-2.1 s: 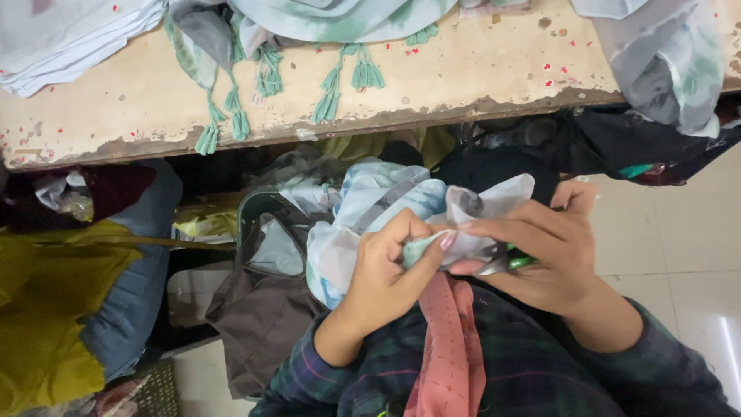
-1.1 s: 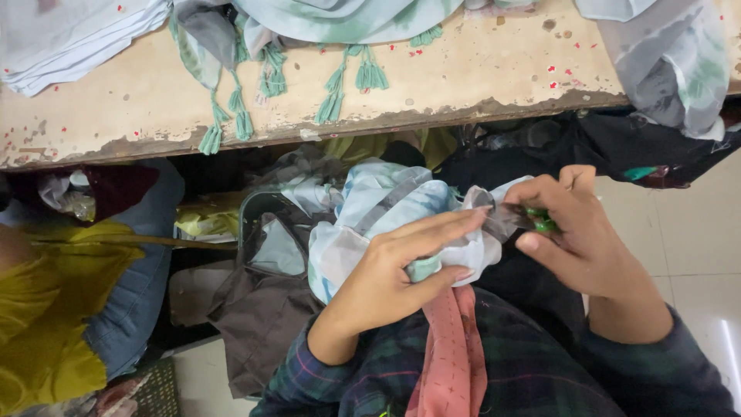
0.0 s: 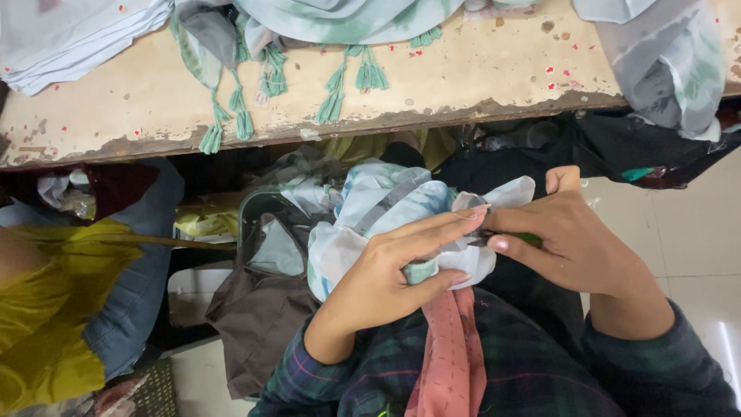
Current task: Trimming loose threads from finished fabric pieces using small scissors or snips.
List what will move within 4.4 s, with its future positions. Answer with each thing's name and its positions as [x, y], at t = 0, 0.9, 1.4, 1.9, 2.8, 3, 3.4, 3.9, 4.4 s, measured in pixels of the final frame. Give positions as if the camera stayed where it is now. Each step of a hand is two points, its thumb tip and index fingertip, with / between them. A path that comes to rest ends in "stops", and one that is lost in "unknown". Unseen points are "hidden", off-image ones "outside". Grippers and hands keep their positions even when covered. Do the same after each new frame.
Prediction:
green-handled thread snips: [509, 237] [531, 227] [518, 226] [509, 243] [537, 211] [523, 220] [499, 239] [490, 237] [483, 241]
left hand: [465, 277]/[480, 219] [320, 213]/[321, 177] [466, 265]/[430, 260] [459, 259]/[430, 252] [470, 277]/[493, 234] [460, 271]/[473, 208] [464, 276]/[475, 204] stops
right hand: [497, 235]/[504, 245] [505, 241]/[494, 231] [484, 239]/[474, 232] [483, 218]/[470, 227] [514, 211]/[498, 204] [517, 225]/[497, 214] [484, 242]/[471, 244] [468, 238]/[481, 256] [462, 241]/[466, 249]

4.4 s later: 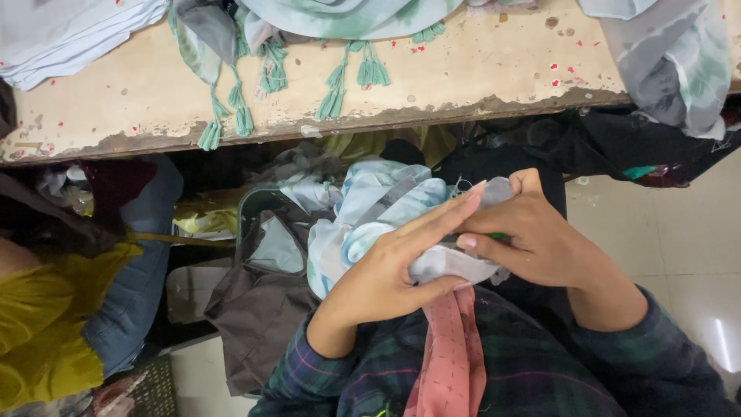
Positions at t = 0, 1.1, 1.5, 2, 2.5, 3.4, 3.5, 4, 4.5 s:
green-handled thread snips: [486, 237] [509, 248] [605, 200] [531, 226] [556, 194] [480, 232] [474, 240] [474, 241] hidden
blue, white and grey sheer scarf: [399, 220] [398, 217] [398, 219] [400, 227] [386, 220] stops
left hand: [469, 277]/[476, 198] [456, 267]/[451, 201] [441, 267]/[428, 199] [401, 269]/[395, 215] [433, 246]/[440, 243] [420, 244]/[437, 238] [421, 248]/[438, 243] [425, 250]/[443, 246] [397, 215]/[410, 202]
right hand: [466, 238]/[469, 246] [475, 252]/[474, 254] [566, 183]/[594, 137] [495, 230]/[490, 223] [523, 180]/[517, 176] [483, 231]/[461, 254] [481, 238]/[459, 265] [484, 237]/[469, 258] [532, 210]/[515, 224]

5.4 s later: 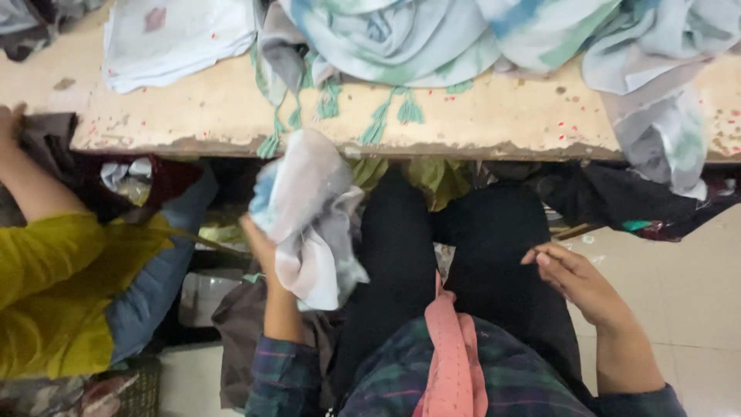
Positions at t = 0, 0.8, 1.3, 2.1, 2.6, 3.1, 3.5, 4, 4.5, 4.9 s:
green-handled thread snips: hidden [557, 210] [476, 100] [495, 114] [523, 160] [550, 204] [568, 234] [648, 246] [723, 258] [560, 226]
blue, white and grey sheer scarf: [309, 218] [303, 208] [324, 187] stops
green, blue and grey tie-dye scarf: [535, 29] [535, 29] outside outside [495, 60] [520, 226] [470, 228] [472, 226] [482, 237] [478, 215]
left hand: [271, 223]/[252, 222] [330, 196]/[338, 195] [359, 186]/[374, 182] [375, 131]/[374, 110] [372, 122]/[389, 87] [77, 84]/[82, 96] [303, 171]/[297, 145] [338, 211]/[353, 195] [365, 194]/[366, 186] [371, 188]/[364, 170]
right hand: [539, 254]/[522, 261] [527, 208]/[523, 205] [467, 91]/[471, 104] [486, 126]/[493, 117] outside/[739, 302] [718, 285]/[715, 288] [539, 237]/[528, 216] [641, 251]/[627, 234] [712, 244]/[712, 228] [546, 238]/[556, 206]

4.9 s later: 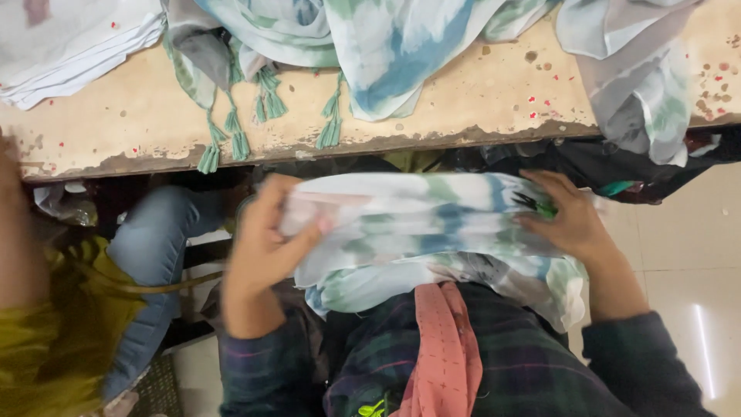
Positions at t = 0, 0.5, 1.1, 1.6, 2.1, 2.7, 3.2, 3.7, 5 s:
green-handled thread snips: [536, 205] [563, 200] [604, 193] [486, 267] [712, 230] [443, 219] [473, 226] [504, 219] [490, 223]
green, blue and grey tie-dye scarf: [440, 237] [451, 206] [445, 236] [451, 232] [442, 255] [419, 245] [427, 239] [427, 246] [422, 245]
left hand: [322, 217]/[312, 195] [157, 129]/[161, 134] [294, 213]/[280, 220] [444, 261]/[446, 254] [350, 226]/[339, 251] [368, 234]/[373, 249] [423, 245]/[428, 236] [432, 272]/[441, 263] [405, 214]/[416, 233]
right hand: [522, 219]/[532, 184] [710, 172]/[697, 153] [606, 195]/[584, 155] [471, 283]/[474, 257] [641, 244]/[649, 194] [424, 223]/[422, 208] [451, 232]/[446, 225] [482, 219]/[482, 217] [476, 228]/[472, 201]

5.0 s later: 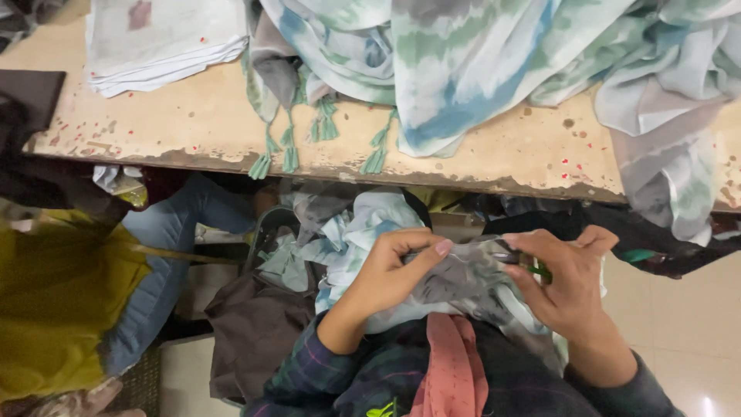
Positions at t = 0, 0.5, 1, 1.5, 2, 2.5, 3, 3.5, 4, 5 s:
green-handled thread snips: [524, 265] [503, 268] [517, 268] [494, 317] [531, 359] [500, 277] [498, 281] [686, 303] [666, 292] [620, 269]
green, blue and grey tie-dye scarf: [457, 276] [461, 277] [460, 278] [451, 274] [451, 287] [454, 284] [453, 284] [468, 269] [461, 291] [460, 276]
left hand: [447, 244]/[453, 263] [449, 247]/[439, 278] [452, 260]/[459, 269] [449, 289]/[437, 303] [445, 293]/[428, 311] [440, 274]/[426, 291] [439, 275]/[430, 288] [400, 242]/[409, 230] [295, 258]/[304, 250] [451, 288]/[457, 291]
right hand: [510, 268]/[509, 242] [494, 259]/[477, 265] [487, 283]/[483, 246] [461, 304]/[457, 286] [494, 375]/[504, 377] [485, 277]/[476, 267] [493, 267]/[468, 273] [675, 244]/[681, 249] unknown

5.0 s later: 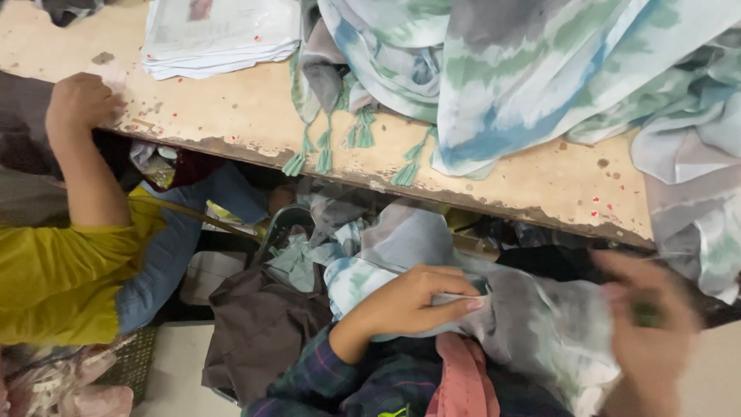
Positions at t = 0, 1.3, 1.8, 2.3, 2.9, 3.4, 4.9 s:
green-handled thread snips: [646, 313] [528, 287] [522, 288] [538, 276] [531, 311] [517, 308] [724, 308]
green, blue and grey tie-dye scarf: [486, 295] [472, 283] [472, 282] [472, 283] [472, 280] [468, 281] [493, 283]
left hand: [477, 306]/[480, 310] [448, 253]/[431, 270] [450, 257]/[431, 274] [464, 280]/[437, 279] [469, 287]/[465, 307] [466, 287]/[458, 305] [359, 224]/[373, 201]
right hand: [606, 287]/[615, 267] [512, 283]/[518, 275] [507, 282]/[514, 277] [502, 279]/[497, 273] [493, 293]/[483, 281] [499, 312]/[509, 306] [677, 297]/[684, 275]

